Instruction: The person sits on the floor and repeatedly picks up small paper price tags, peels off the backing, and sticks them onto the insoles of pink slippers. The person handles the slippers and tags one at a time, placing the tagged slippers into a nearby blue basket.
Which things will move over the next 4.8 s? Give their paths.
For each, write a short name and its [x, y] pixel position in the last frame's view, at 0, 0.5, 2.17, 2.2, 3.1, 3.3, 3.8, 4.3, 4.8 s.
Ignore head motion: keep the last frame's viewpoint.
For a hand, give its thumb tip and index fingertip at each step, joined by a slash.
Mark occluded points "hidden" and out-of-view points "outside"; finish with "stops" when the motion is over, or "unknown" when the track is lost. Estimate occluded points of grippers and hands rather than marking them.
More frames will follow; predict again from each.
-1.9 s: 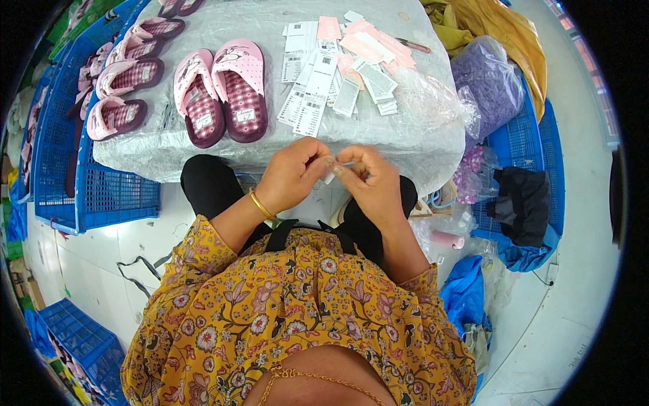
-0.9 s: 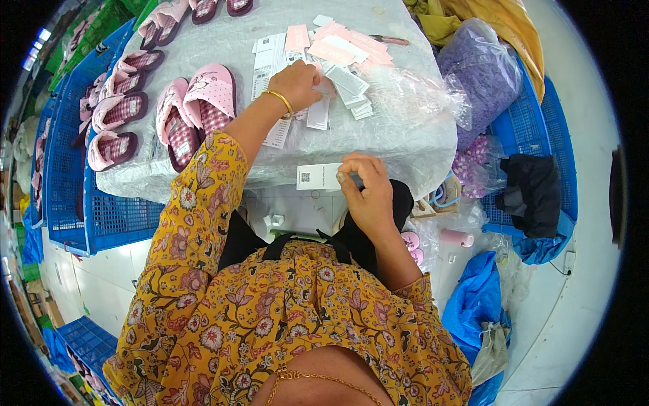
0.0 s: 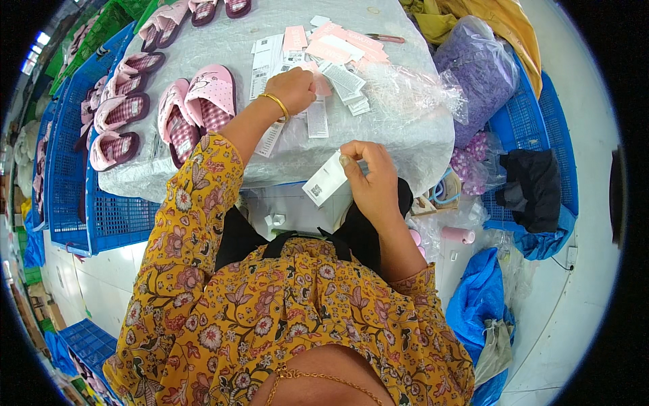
bunch of white and pink tags: [327, 179] [319, 180] [319, 152] [321, 153] [347, 170] [336, 174] [326, 188] [320, 180] [314, 184]
small white QR-code tag: hidden hidden hidden hidden [306, 11] [295, 29] [281, 72] [310, 114] [316, 122]
left hand: [310, 96]/[304, 93] [308, 100]/[301, 93] [279, 57]/[280, 51] [271, 45]/[271, 38] [298, 13]/[303, 8] [288, 28]/[290, 26] [284, 71]/[265, 76] [314, 93]/[300, 110] [321, 106]/[306, 117]
right hand: [344, 162]/[348, 156] [341, 159]/[349, 141] [336, 160]/[337, 153] [336, 160]/[337, 154] [360, 181]/[361, 174] [353, 183]/[355, 178] [334, 183]/[336, 177] [314, 132]/[319, 117] [314, 139]/[318, 128]

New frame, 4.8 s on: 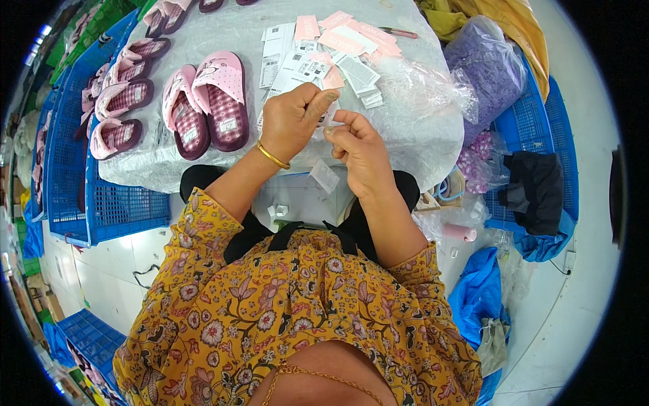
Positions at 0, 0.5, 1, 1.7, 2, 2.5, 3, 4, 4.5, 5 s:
pair of pink slippers: [206, 105] [206, 105] [206, 105] [206, 105] [206, 104] [212, 106] [211, 104] [187, 118] [207, 103] [205, 95]
bunch of white and pink tags: [324, 177] [323, 174] [297, 187] [238, 181] [232, 175] [235, 179] [235, 179] [218, 177] [228, 174] [234, 175]
small white QR-code tag: [329, 114] [318, 143] [305, 169] hidden hidden hidden hidden hidden hidden hidden
left hand: [335, 97]/[319, 108] [312, 130]/[316, 142] [295, 158]/[290, 155] [220, 126]/[221, 116] [213, 97]/[213, 90] [213, 106]/[217, 102] [215, 107]/[219, 102] [177, 95]/[178, 88] [191, 114]/[199, 100] [200, 111]/[207, 94]
right hand: [327, 131]/[330, 119] [323, 154]/[328, 149] [315, 165]/[318, 160] [253, 152]/[256, 147] [220, 111]/[226, 101] [226, 118]/[233, 102] [227, 115]/[235, 102] [191, 97]/[193, 91] [206, 112]/[207, 102] [217, 111]/[211, 97]

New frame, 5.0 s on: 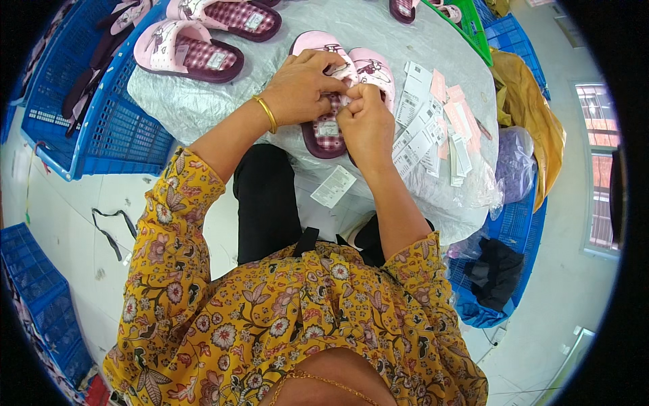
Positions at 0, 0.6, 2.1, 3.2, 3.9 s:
pair of pink slippers: [342, 86] [343, 86] [361, 108] [368, 95] [368, 95]
bunch of white and pink tags: [334, 187] [331, 185] [378, 130] [374, 125] [372, 117]
left hand: [327, 98]/[345, 87] [333, 87]/[339, 82] [339, 69]/[341, 62] [360, 119]/[365, 119] [361, 131]/[363, 128]
right hand: [347, 111]/[353, 96] [345, 103]/[353, 92] [378, 159]/[389, 131] [373, 153]/[377, 148] [370, 139]/[377, 135]

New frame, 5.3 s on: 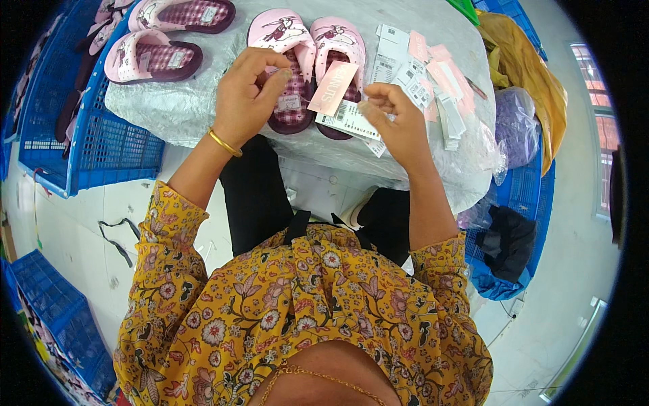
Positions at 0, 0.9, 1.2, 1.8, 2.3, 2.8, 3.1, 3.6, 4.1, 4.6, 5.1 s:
pair of pink slippers: [308, 67] [308, 67] [306, 50] outside hidden hidden hidden hidden hidden hidden hidden
pair of pink slippers: hidden hidden outside outside outside outside [329, 19] [312, 80] [316, 75] stops
bunch of white and pink tags: [342, 105] [344, 105] [337, 117] hidden hidden hidden hidden hidden hidden hidden hidden
pink paper tag: hidden hidden hidden hidden hidden hidden hidden [453, 81] [453, 81] [428, 39] [387, 173]
left hand: [283, 75]/[285, 66] [307, 103]/[309, 86] [268, 72]/[261, 60] [248, 81]/[244, 67] [246, 88]/[244, 78] [257, 91]/[252, 81] [282, 87]/[258, 49] [253, 63]/[253, 46] [243, 65]/[244, 50] [240, 63]/[235, 44] [399, 168]/[404, 163]
right hand: [362, 107]/[369, 91] [365, 103]/[368, 96] [315, 82]/[332, 46] outside outside outside [346, 23]/[351, 17] [350, 84]/[358, 65] [402, 53]/[417, 45] [440, 52]/[439, 53] [418, 178]/[419, 170]

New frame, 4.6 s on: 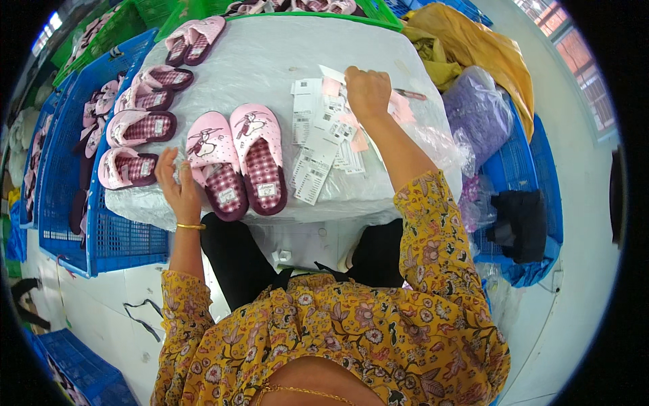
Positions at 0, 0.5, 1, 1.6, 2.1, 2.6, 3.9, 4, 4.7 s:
pink paper tag: [335, 75] [309, 218] [335, 173] [338, 179] [337, 180] [372, 139] [407, 151] [408, 150] [369, 230]
left hand: [185, 164]/[178, 151] [319, 210]/[330, 203] [341, 165]/[339, 161] [344, 173]/[343, 171] [342, 172]/[341, 169] [379, 127]/[376, 127] [413, 144]/[410, 145] [415, 143]/[413, 144] [376, 215]/[381, 221]
right hand: [350, 82]/[350, 83] [340, 213]/[332, 206] [378, 142]/[388, 127] [379, 140]/[389, 123] [389, 136]/[398, 123] [402, 174]/[403, 166] [388, 247]/[390, 241] [386, 275]/[388, 271] [382, 273]/[380, 268]

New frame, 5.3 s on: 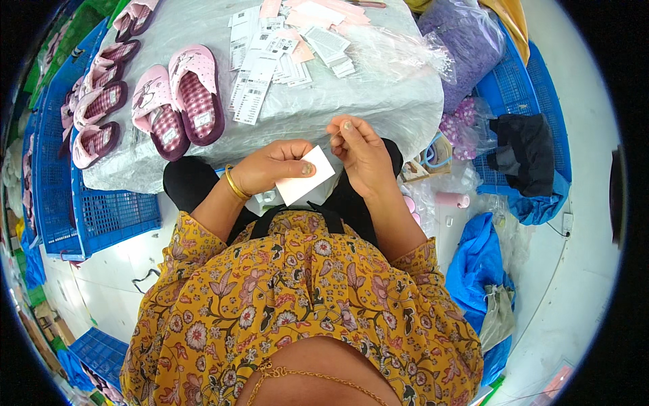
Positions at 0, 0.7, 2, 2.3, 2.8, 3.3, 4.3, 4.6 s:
pink paper tag: [305, 176] [293, 145] [288, 165] [289, 181] [292, 168] [296, 154] hidden hidden
long white barcode tag: [259, 83] [259, 83] [259, 83] [259, 83] [259, 83] [259, 83] [281, 132] [280, 139]
left hand: [313, 170]/[317, 171] [293, 134]/[302, 128] [288, 136]/[299, 147] [307, 167]/[305, 164] [298, 154]/[292, 148] [242, 122]/[249, 109] [272, 143]/[275, 138] [277, 146]/[280, 135]
right hand: [346, 125]/[333, 119] [338, 125]/[332, 119] [312, 166]/[319, 162] [308, 176]/[314, 167] [306, 158]/[308, 148] [310, 155]/[311, 148] [293, 142]/[295, 136] [293, 138]/[295, 129]

